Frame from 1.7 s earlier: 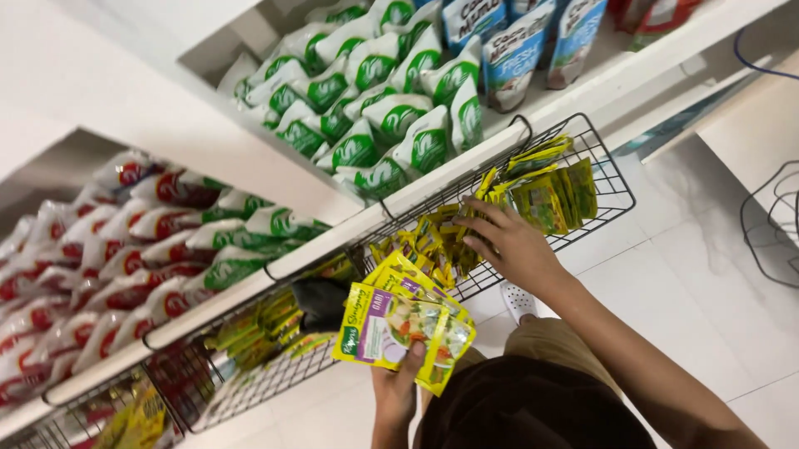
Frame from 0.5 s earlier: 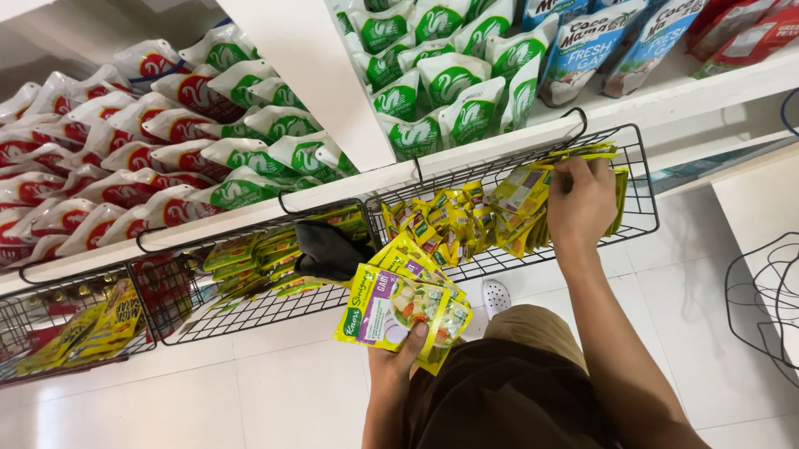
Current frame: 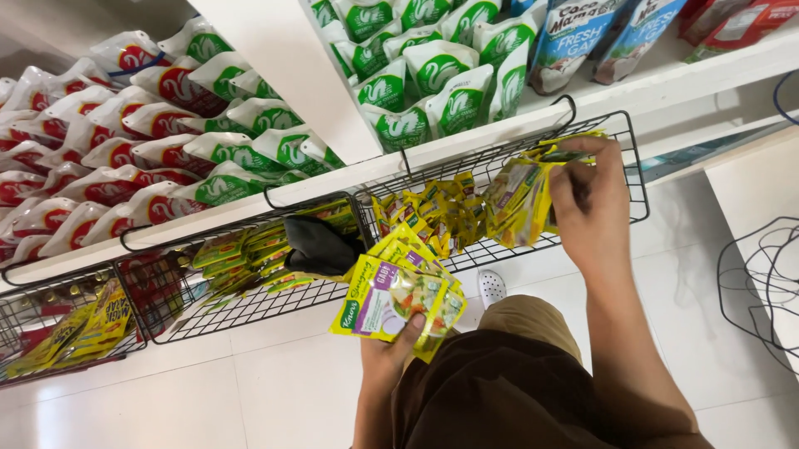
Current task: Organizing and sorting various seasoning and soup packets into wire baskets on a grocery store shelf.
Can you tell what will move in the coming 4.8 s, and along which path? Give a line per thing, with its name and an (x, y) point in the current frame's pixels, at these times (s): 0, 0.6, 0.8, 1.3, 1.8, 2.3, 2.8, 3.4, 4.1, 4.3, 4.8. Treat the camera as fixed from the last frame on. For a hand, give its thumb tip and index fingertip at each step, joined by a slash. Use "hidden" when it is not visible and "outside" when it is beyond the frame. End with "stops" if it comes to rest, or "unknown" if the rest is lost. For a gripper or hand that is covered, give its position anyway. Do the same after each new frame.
stack of yellow and purple Knorr sinigang packets: (399, 297) (412, 262) (424, 300) (433, 304) (427, 304) (448, 317) (394, 285) (382, 263) (404, 262) (389, 265) (389, 261)
yellow and purple Knorr packet: (514, 193) (422, 295) (442, 310) (444, 302) (440, 301) hidden hidden hidden hidden hidden hidden
yellow and purple Knorr packet: hidden (516, 183) (516, 183) (513, 190) (515, 207) (449, 332) (407, 289) hidden hidden hidden hidden
left hand: (419, 320)/(406, 294) (391, 315)/(415, 281) (375, 315)/(424, 287) (435, 329)/(434, 304) (424, 323)/(424, 301) (394, 315)/(441, 301) (410, 318)/(394, 287) (397, 288)/(356, 240) (414, 287)/(378, 246) (412, 278)/(374, 250) (412, 276)/(379, 245)
right hand: (557, 180)/(563, 158) (466, 282)/(435, 252) (469, 275)/(445, 264) (513, 204)/(517, 177) (525, 194)/(525, 186) (494, 307)/(476, 323) (439, 325)/(436, 252) (395, 283)/(398, 227) (400, 283)/(405, 222) (409, 279)/(405, 226) (561, 185)/(588, 187)

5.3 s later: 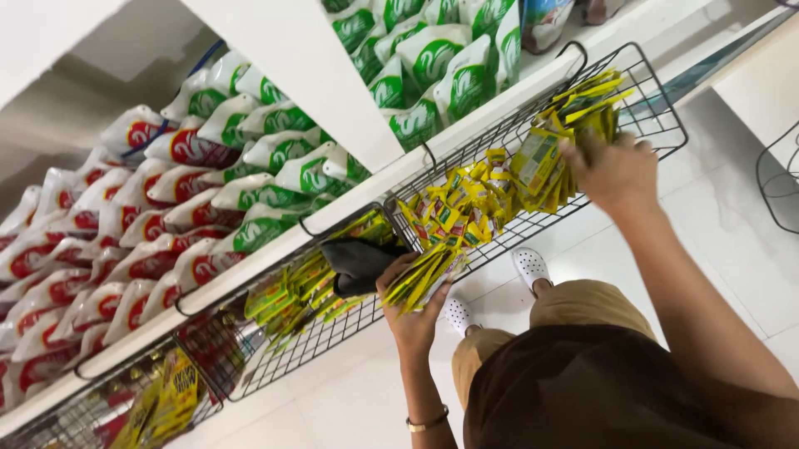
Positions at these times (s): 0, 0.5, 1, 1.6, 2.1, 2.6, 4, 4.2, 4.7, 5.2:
stack of yellow and purple Knorr sinigang packets: (424, 274) (423, 270) (423, 277) (443, 365) outside (369, 434) (332, 384) (328, 374) (325, 370) (329, 360)
bundle of assorted yellow soup mix packets: (562, 160) (547, 145) (591, 135) (567, 258) (298, 382) (270, 403) (263, 378) stops
yellow and purple Knorr packet: hidden hidden hidden hidden hidden hidden (298, 293) (319, 299) (440, 341) (401, 325)
yellow and green Maggi packet: hidden hidden hidden hidden hidden hidden (269, 379) (286, 396) stops
left hand: (453, 283)/(410, 264) (452, 282)/(407, 266) (450, 287)/(406, 266) (462, 387)/(428, 351) outside (396, 444)/(368, 436) (331, 404)/(335, 365) (325, 394)/(332, 359) (318, 391)/(330, 349) (321, 382)/(339, 345)
right hand: (565, 139)/(593, 135) (560, 147)/(586, 142) (633, 109)/(652, 108) (565, 180)/(557, 167) (360, 296)/(352, 291) (320, 317)/(292, 312) (299, 293)/(304, 287) (310, 269)/(316, 268) (382, 335)/(381, 335) (395, 330)/(400, 326)

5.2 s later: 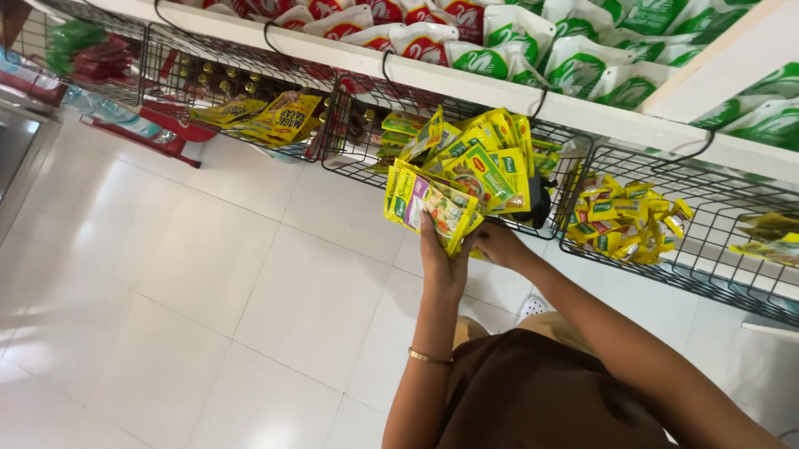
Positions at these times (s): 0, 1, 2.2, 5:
stack of yellow and purple Knorr sinigang packets: (432, 206) (431, 227) (441, 208) hidden
yellow and purple Knorr packet: hidden (544, 241) (485, 250) hidden
yellow and green Maggi packet: (478, 177) (478, 177) hidden (416, 347)
left hand: (419, 214)/(441, 205) (423, 237)/(419, 236) (435, 222)/(433, 213) unknown
right hand: (469, 241)/(470, 243) (514, 166)/(494, 166) (474, 166)/(464, 176) (417, 350)/(420, 343)

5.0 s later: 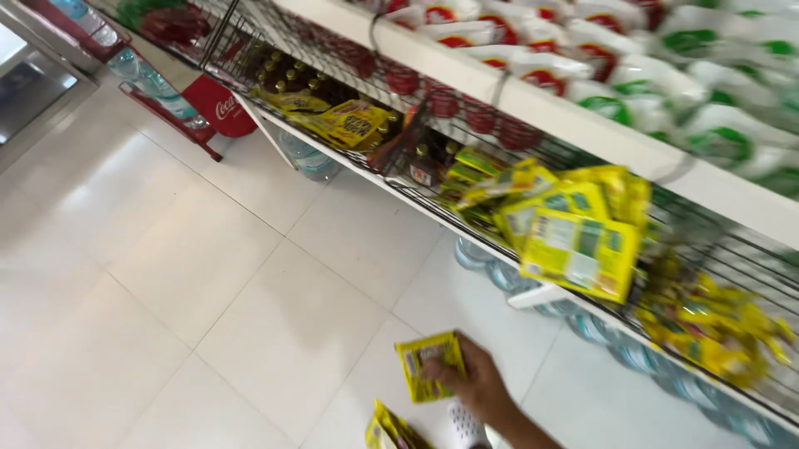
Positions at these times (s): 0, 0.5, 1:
stack of yellow and purple Knorr sinigang packets: hidden (426, 390) (481, 270)
yellow and green Maggi packet: (431, 367) (541, 120) hidden
right hand: (430, 373)/(435, 367) (564, 165)/(561, 123) (543, 377)/(612, 230)

